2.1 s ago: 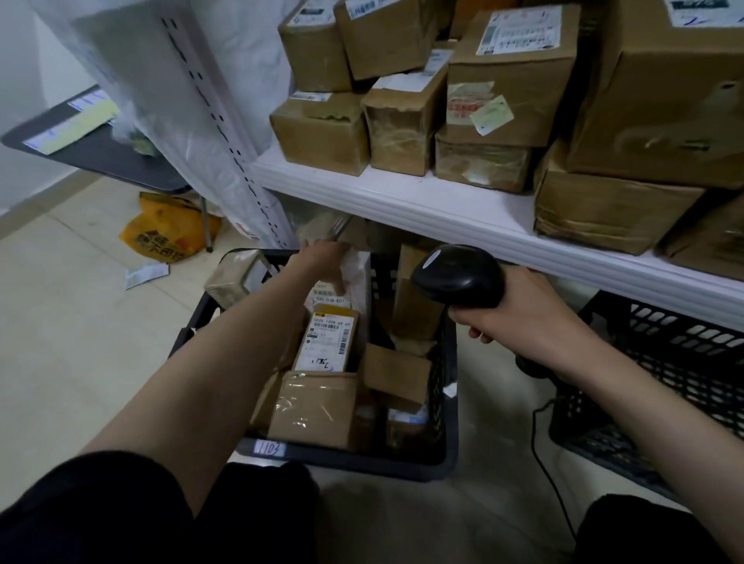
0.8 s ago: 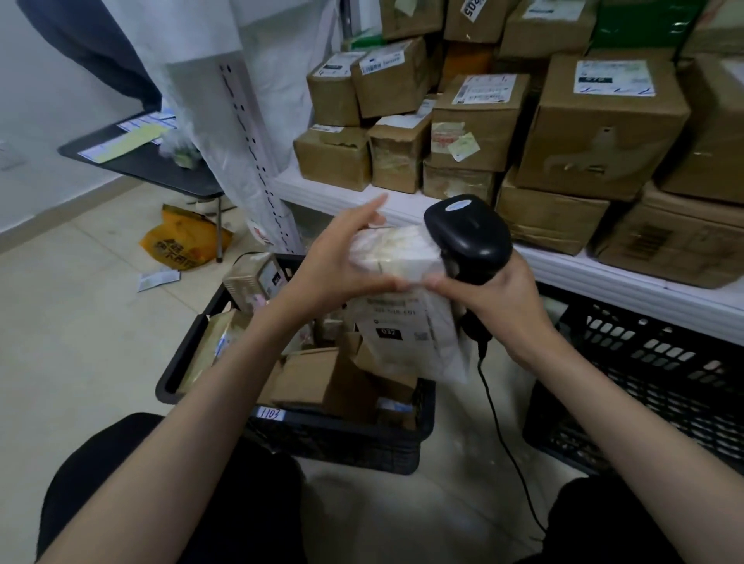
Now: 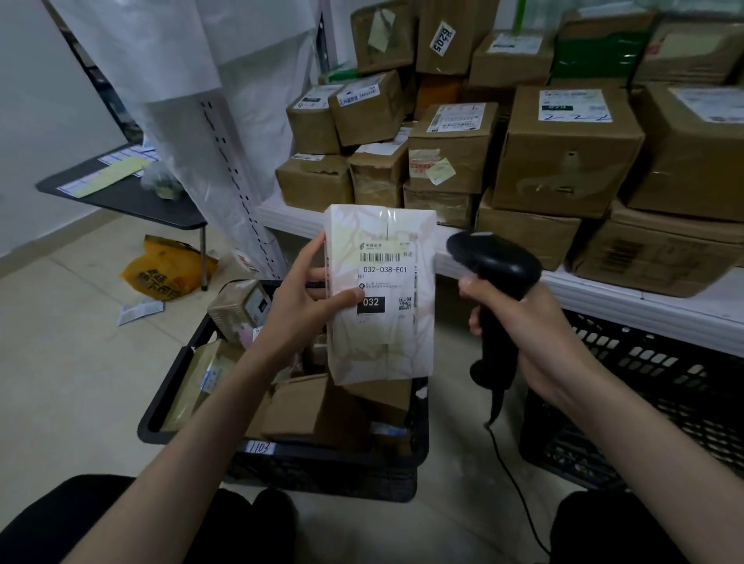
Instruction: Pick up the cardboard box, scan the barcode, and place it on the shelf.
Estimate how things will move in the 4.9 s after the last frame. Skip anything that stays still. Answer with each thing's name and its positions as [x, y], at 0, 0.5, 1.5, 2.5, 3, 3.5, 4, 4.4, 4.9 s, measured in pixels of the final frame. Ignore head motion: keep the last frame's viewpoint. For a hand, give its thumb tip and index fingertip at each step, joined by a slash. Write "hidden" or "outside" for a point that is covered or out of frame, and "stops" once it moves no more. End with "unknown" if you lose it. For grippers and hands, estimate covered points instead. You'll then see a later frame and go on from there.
black barcode scanner: [496, 285] [471, 313] [506, 289] [677, 262] outside outside outside outside outside
white patterned box: [380, 293] [387, 293] [386, 246] [560, 150] outside outside outside outside outside
left hand: [365, 292]/[328, 230] [372, 293]/[331, 232] [346, 244]/[321, 226] [492, 269]/[443, 197] outside/[710, 177] outside outside outside outside
right hand: [462, 283]/[462, 279] [435, 315]/[432, 320] [456, 291]/[461, 282] [604, 256]/[610, 247] outside outside outside outside outside

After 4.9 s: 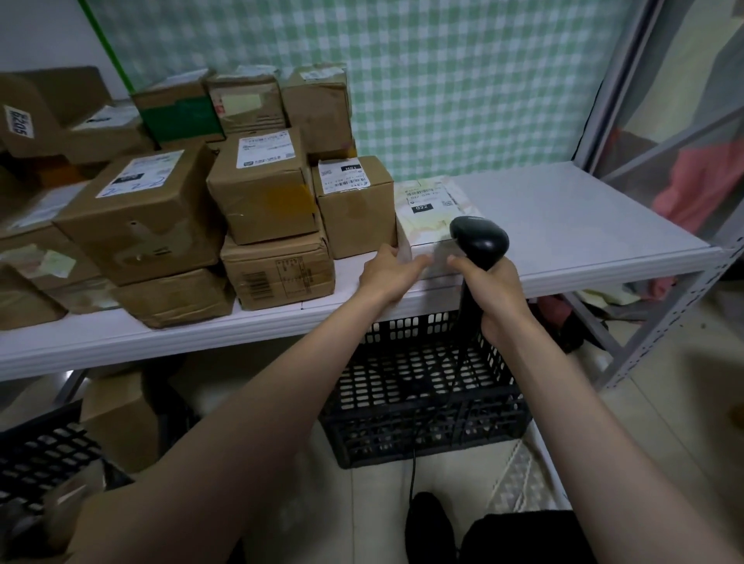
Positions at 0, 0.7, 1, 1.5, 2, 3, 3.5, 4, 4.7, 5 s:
black barcode scanner: [478, 250] [251, 366] [158, 401] [183, 390] [139, 413] [123, 434] [121, 439] [146, 422] [84, 464] [76, 470]
white patterned box: [432, 223] [413, 239] stops
cardboard box with red-marked label: [120, 419] [120, 419] [120, 419] [128, 413] [50, 447] [19, 480] [20, 469] [20, 454] outside outside
left hand: [432, 250]/[398, 256] [162, 446]/[134, 408] [103, 443]/[72, 412] [150, 387]/[77, 388] [80, 442]/[12, 436] [18, 500]/outside outside/[17, 473] outside/[22, 449] outside outside
right hand: [448, 256]/[454, 249] [224, 391]/[227, 385] [128, 424]/[132, 411] [161, 410]/[163, 399] [109, 441]/[110, 431] [75, 450]/[92, 438] [77, 483]/[106, 430] [115, 464]/[117, 422] [52, 495]/[46, 504] [45, 503]/[38, 516]

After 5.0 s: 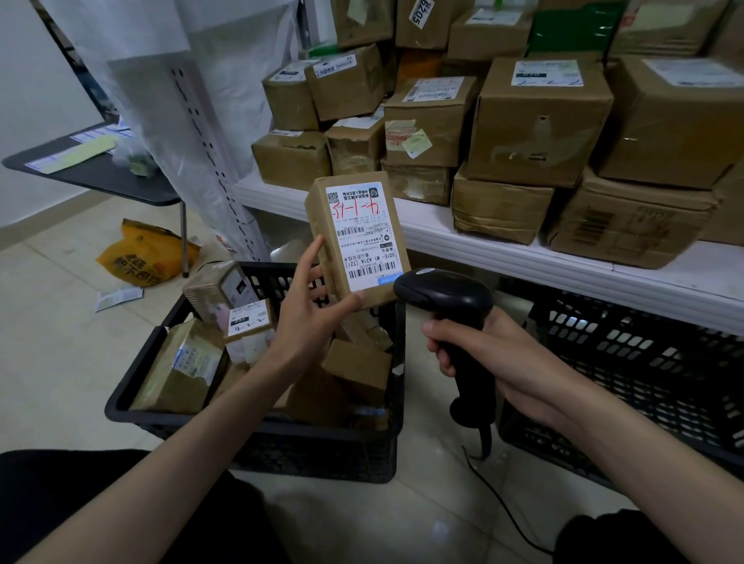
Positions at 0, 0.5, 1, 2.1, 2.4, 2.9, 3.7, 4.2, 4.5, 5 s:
black barcode scanner: [456, 316] [457, 315] [462, 316] [541, 245] [556, 231] [532, 232] [383, 316] [405, 304] [405, 305] [470, 290]
cardboard box with red-marked label: [358, 241] [359, 237] [358, 235] [365, 58] [431, 24] [444, 55] stops
cardboard box with blue-marked label: [312, 398] [312, 398] [312, 398] [312, 398] [312, 398] [312, 398] [298, 392] [301, 349] [342, 333] [389, 276]
left hand: [365, 295]/[322, 234] [366, 295]/[323, 244] [369, 292]/[324, 246] [357, 109]/[342, 102] [421, 0]/[418, 34] [409, 4]/[415, 45] [308, 374]/[267, 370] [315, 314]/[271, 294] [344, 275]/[325, 290] [375, 293]/[354, 231]
right hand: [420, 329]/[424, 336] [419, 329]/[420, 333] [423, 326]/[428, 334] [499, 249]/[496, 253] [515, 237]/[511, 242] [491, 242]/[490, 245] [362, 336]/[358, 336] [380, 320]/[378, 313] [376, 326]/[390, 292] [439, 280]/[428, 274]

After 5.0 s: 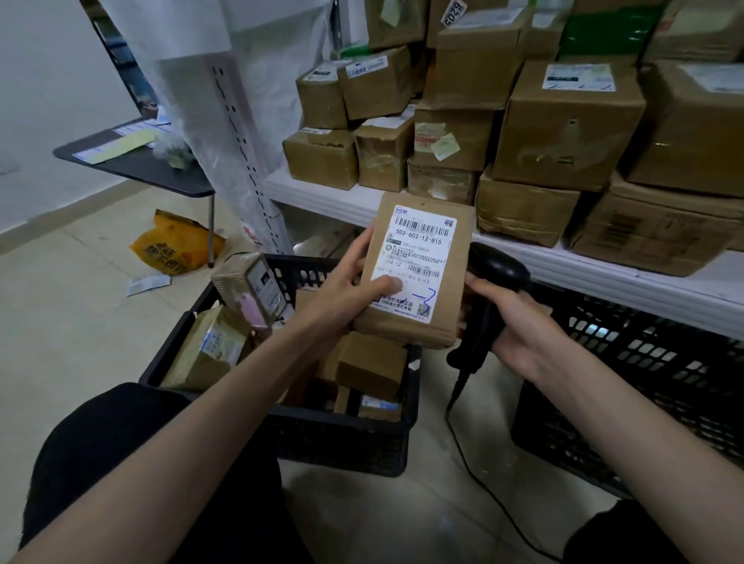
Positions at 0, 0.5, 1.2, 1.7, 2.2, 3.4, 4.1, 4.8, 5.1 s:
black barcode scanner: [491, 288] [522, 281] [513, 296] [516, 292] [523, 237] [454, 219] [457, 224] [409, 258] [403, 265]
cardboard box with blue-marked label: [415, 270] [413, 271] [409, 278] [408, 274] [385, 188] [339, 18] [340, 18] [330, 40] [330, 40]
left hand: [398, 288]/[380, 227] [403, 299]/[368, 233] [409, 307]/[362, 237] [407, 301]/[358, 231] [378, 217]/[338, 202] outside [347, 55]/outside [304, 247]/[286, 213] [315, 304]/[303, 274]
right hand: [460, 278]/[450, 271] [488, 275]/[484, 276] [469, 294]/[479, 309] [474, 290]/[482, 309] [481, 234]/[480, 242] [425, 227]/[426, 235] [428, 231]/[432, 246] [383, 269]/[382, 274] [378, 276]/[378, 281]

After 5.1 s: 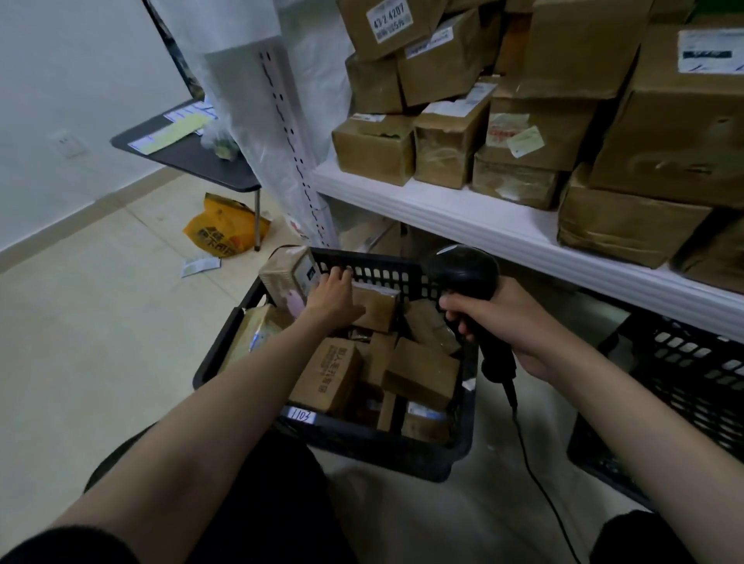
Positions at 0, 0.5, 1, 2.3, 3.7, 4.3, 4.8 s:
black barcode scanner: [470, 288] [477, 302] [482, 309] [557, 302] [588, 343] [568, 351] [578, 348]
small cardboard box marked 4-3-2: [372, 307] [376, 306] [378, 315] [459, 299] [477, 291] [464, 304] [471, 303]
left hand: [362, 308]/[350, 273] [367, 320]/[364, 284] [367, 329]/[356, 302] [431, 256]/[415, 270] [461, 303]/[456, 284] [462, 306]/[443, 257] [466, 305]/[444, 249]
right hand: [440, 300]/[439, 304] [455, 317]/[453, 321] [458, 327]/[457, 330] [518, 301]/[519, 284] [545, 333]/[540, 332] [524, 354]/[516, 354] [533, 346]/[526, 346]

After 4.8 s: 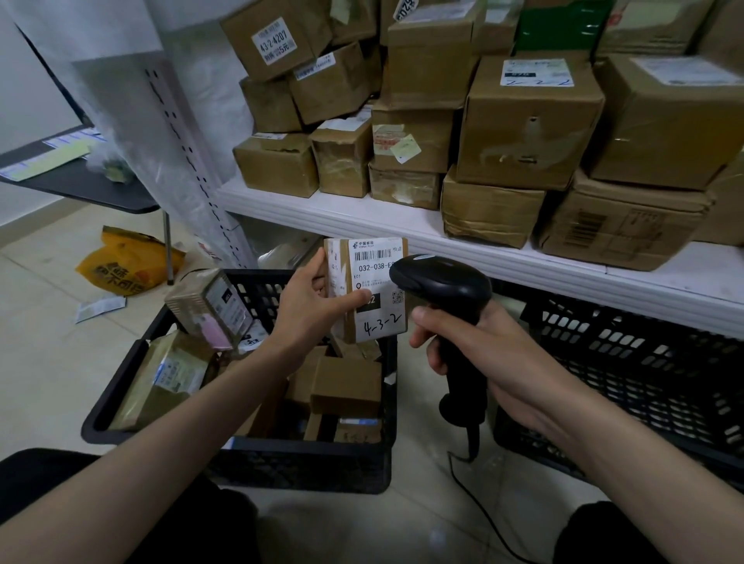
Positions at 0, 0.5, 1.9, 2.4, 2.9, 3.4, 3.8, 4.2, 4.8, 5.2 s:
black barcode scanner: [451, 308] [472, 285] [459, 219] [455, 219] [439, 224] [365, 281] [304, 309] [301, 316] [352, 286] [412, 286]
small cardboard box marked 4-3-2: [367, 288] [380, 259] [365, 31] [369, 39] [357, 77] [346, 103] stops
yellow-taped cardboard box: [163, 378] [163, 378] [163, 378] [163, 378] [163, 378] [163, 378] [161, 390] [198, 371] [241, 311] [342, 290]
left hand: [367, 294]/[341, 244] [370, 271]/[337, 253] [355, 33]/[332, 50] [352, 30]/[338, 59] [334, 58]/[319, 103] [257, 264]/[233, 254] [183, 363]/[155, 362] [221, 396]/[179, 364] [241, 314]/[224, 284] [327, 290]/[331, 271]
right hand: [416, 312]/[412, 315] [436, 290]/[435, 273] [426, 217]/[422, 202] [422, 222]/[421, 210] [405, 221]/[404, 217] [333, 292]/[338, 284] [274, 323]/[277, 313] [273, 332]/[275, 321] [324, 299]/[325, 296] [384, 293]/[381, 284]

